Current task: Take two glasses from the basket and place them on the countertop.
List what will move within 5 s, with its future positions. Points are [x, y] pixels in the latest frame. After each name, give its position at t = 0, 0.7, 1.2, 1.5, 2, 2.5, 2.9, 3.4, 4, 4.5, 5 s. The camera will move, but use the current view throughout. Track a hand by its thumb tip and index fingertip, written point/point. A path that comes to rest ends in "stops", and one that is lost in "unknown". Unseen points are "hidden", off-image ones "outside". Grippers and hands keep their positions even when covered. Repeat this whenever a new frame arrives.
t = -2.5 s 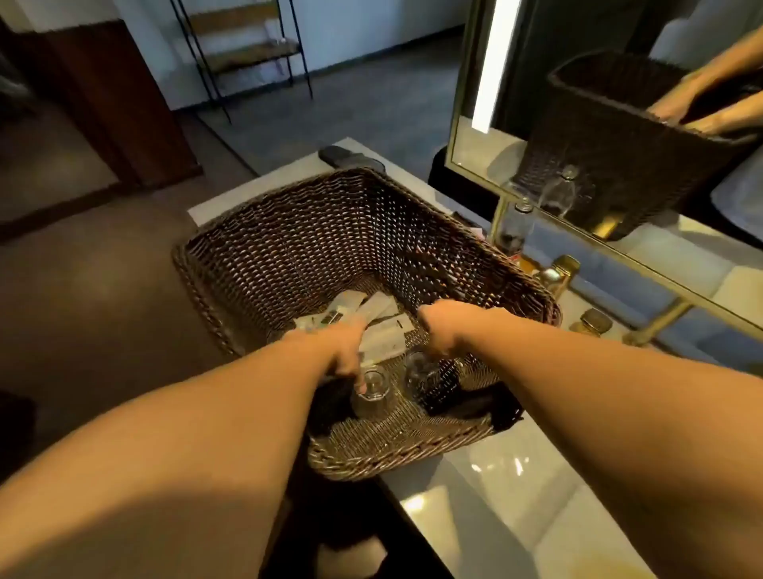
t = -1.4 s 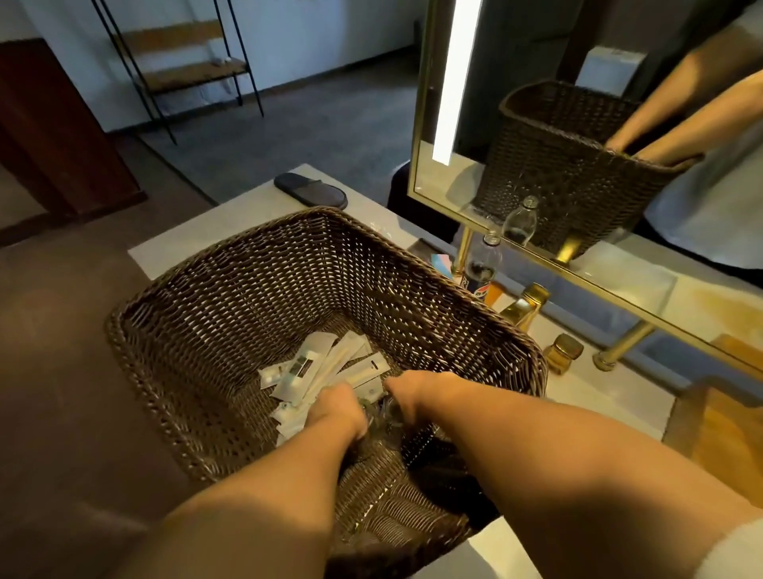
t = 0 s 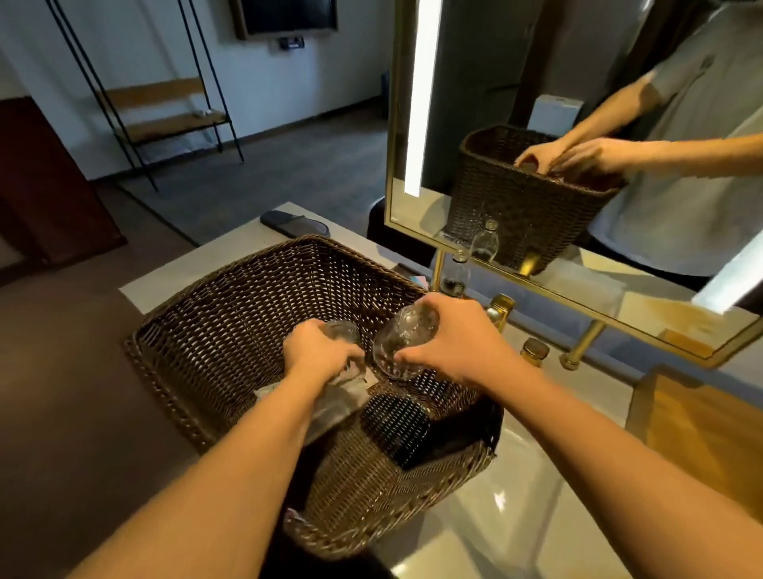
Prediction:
clear drinking glass: [342, 349] [508, 344] outside outside outside outside outside outside outside outside outside
clear drinking glass: [404, 340] [628, 371] outside outside outside outside outside outside outside stops
left hand: [368, 345]/[334, 333] [550, 365]/[506, 307] outside outside outside outside outside outside outside outside outside
right hand: [393, 355]/[413, 313] [613, 403]/[641, 355] outside outside outside outside outside outside outside outside outside

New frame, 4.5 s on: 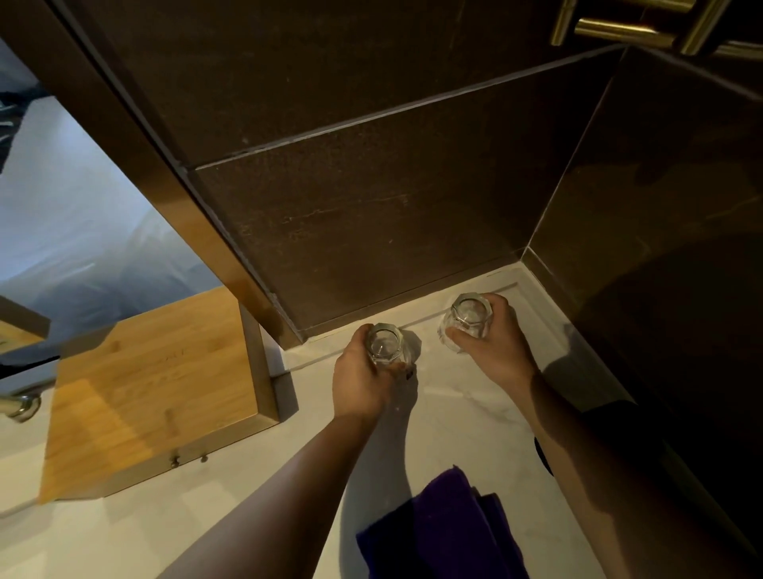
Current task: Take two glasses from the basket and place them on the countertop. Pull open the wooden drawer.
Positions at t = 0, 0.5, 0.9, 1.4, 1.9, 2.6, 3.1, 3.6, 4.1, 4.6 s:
wooden drawer: [174, 458] [174, 458] [174, 458] [175, 456] [173, 458] [154, 486] [153, 531] [137, 554] [126, 558] [119, 566]
left hand: [402, 360]/[375, 326] [258, 531]/[254, 483] [85, 569]/[35, 503] [108, 547]/[56, 478] [51, 546]/[33, 484] [55, 550]/[53, 473] [54, 543]/[51, 474] [59, 539]/[48, 475] [63, 539]/[49, 474] [65, 536]/[49, 474]
right hand: [445, 332]/[477, 296] [377, 498]/[385, 470] [187, 500]/[179, 508] [170, 478]/[166, 485] [167, 466]/[155, 482] [152, 498]/[151, 502] [172, 575]/outside outside outside outside

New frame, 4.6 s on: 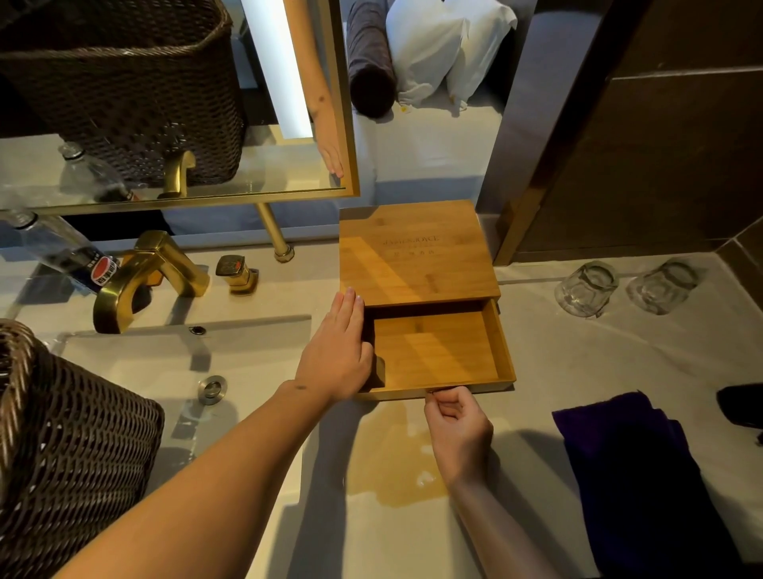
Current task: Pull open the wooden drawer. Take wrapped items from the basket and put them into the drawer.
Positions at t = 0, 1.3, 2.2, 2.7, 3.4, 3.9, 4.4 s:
wooden drawer: [429, 353] [423, 336] stops
left hand: [365, 332]/[355, 289] [301, 540]/[292, 491] outside outside outside outside outside
right hand: [427, 399]/[431, 399] [365, 509]/[364, 471] outside outside [14, 490]/[50, 480] [15, 494]/[46, 487] [20, 488]/[52, 474]

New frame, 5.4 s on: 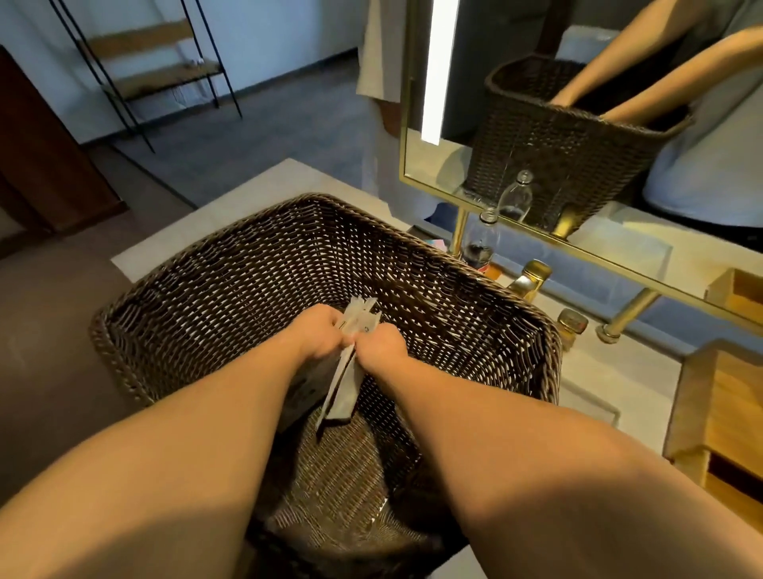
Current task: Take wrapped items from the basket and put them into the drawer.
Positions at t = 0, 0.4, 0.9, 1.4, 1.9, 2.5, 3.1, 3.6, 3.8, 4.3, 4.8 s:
long white wrapped packets: [348, 372] [355, 339] [461, 224] outside outside outside outside [757, 514] [753, 510] outside outside
white wrapped toothbrush packets: [324, 364] [323, 344] [420, 257] outside outside outside outside outside outside outside outside
left hand: [347, 340]/[339, 344] [353, 309]/[352, 318] [452, 179]/[460, 218] outside outside outside [748, 578]/outside [728, 568]/[732, 529] [723, 561]/[730, 525] outside outside
right hand: [356, 336]/[363, 339] [374, 308]/[371, 313] [460, 181]/[435, 182] outside outside outside/[762, 533] outside outside outside [748, 557]/[735, 536] outside

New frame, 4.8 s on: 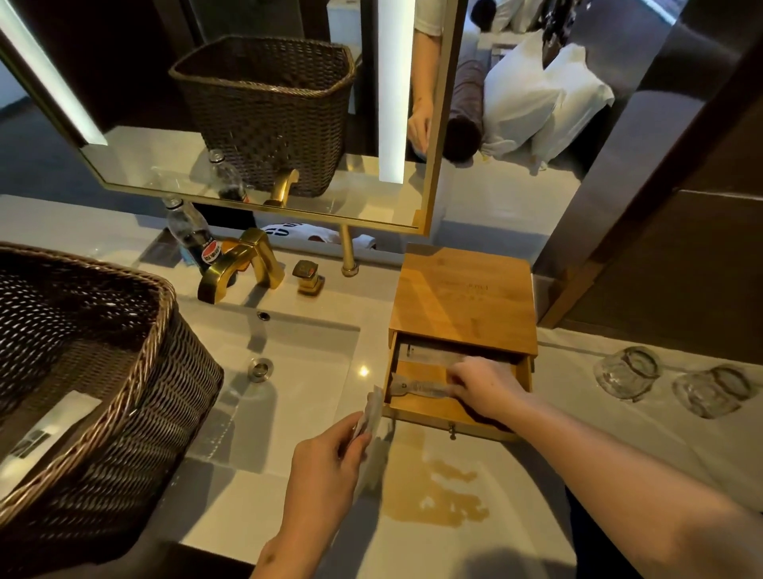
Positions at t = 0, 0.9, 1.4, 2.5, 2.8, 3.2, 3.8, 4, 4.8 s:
long white wrapped packets: [439, 376] [461, 364] [458, 362] [466, 326] [470, 310] stops
white wrapped toothbrush packets: [370, 430] [377, 451] [364, 465] [468, 368] [485, 369] [439, 380] [447, 368] [448, 371] [449, 387]
left hand: [369, 433]/[383, 413] [381, 425]/[394, 412] [371, 432]/[377, 412] [447, 323]/[453, 323] [413, 330]/[419, 306] [400, 353]/[413, 314] [404, 346]/[415, 311] [408, 348]/[415, 311] [412, 353]/[416, 310]
right hand: [445, 385]/[444, 385] [416, 367]/[419, 362] [415, 360]/[420, 366] [461, 367]/[455, 359] [478, 368]/[477, 366] [451, 385]/[426, 365] [453, 363]/[437, 352] [452, 372]/[437, 356] [450, 389]/[448, 380]

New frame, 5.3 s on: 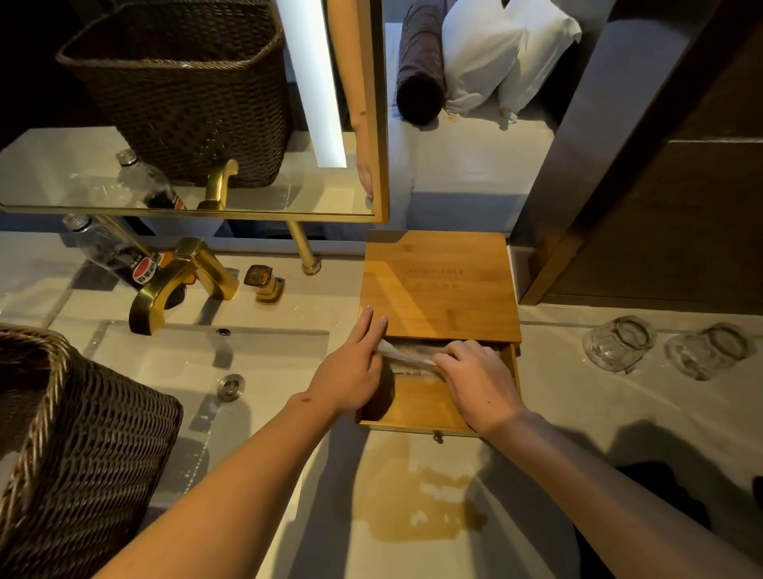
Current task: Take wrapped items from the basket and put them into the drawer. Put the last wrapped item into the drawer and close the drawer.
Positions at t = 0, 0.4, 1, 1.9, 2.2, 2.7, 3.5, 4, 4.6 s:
white wrapped toothbrush packets: [429, 358] [436, 359] [442, 358] [446, 353] [447, 355] [447, 355] [447, 355] hidden hidden
left hand: [379, 349]/[382, 310] [376, 354]/[382, 311] [377, 357]/[383, 311] [379, 359]/[383, 311] [380, 360]/[383, 311] [381, 360]/[383, 310] outside outside outside
right hand: [441, 375]/[431, 364] [432, 381]/[425, 368] [426, 375]/[415, 343] [408, 377]/[419, 341] [411, 389]/[431, 358] [415, 383]/[432, 350] [64, 540]/[66, 485] outside outside

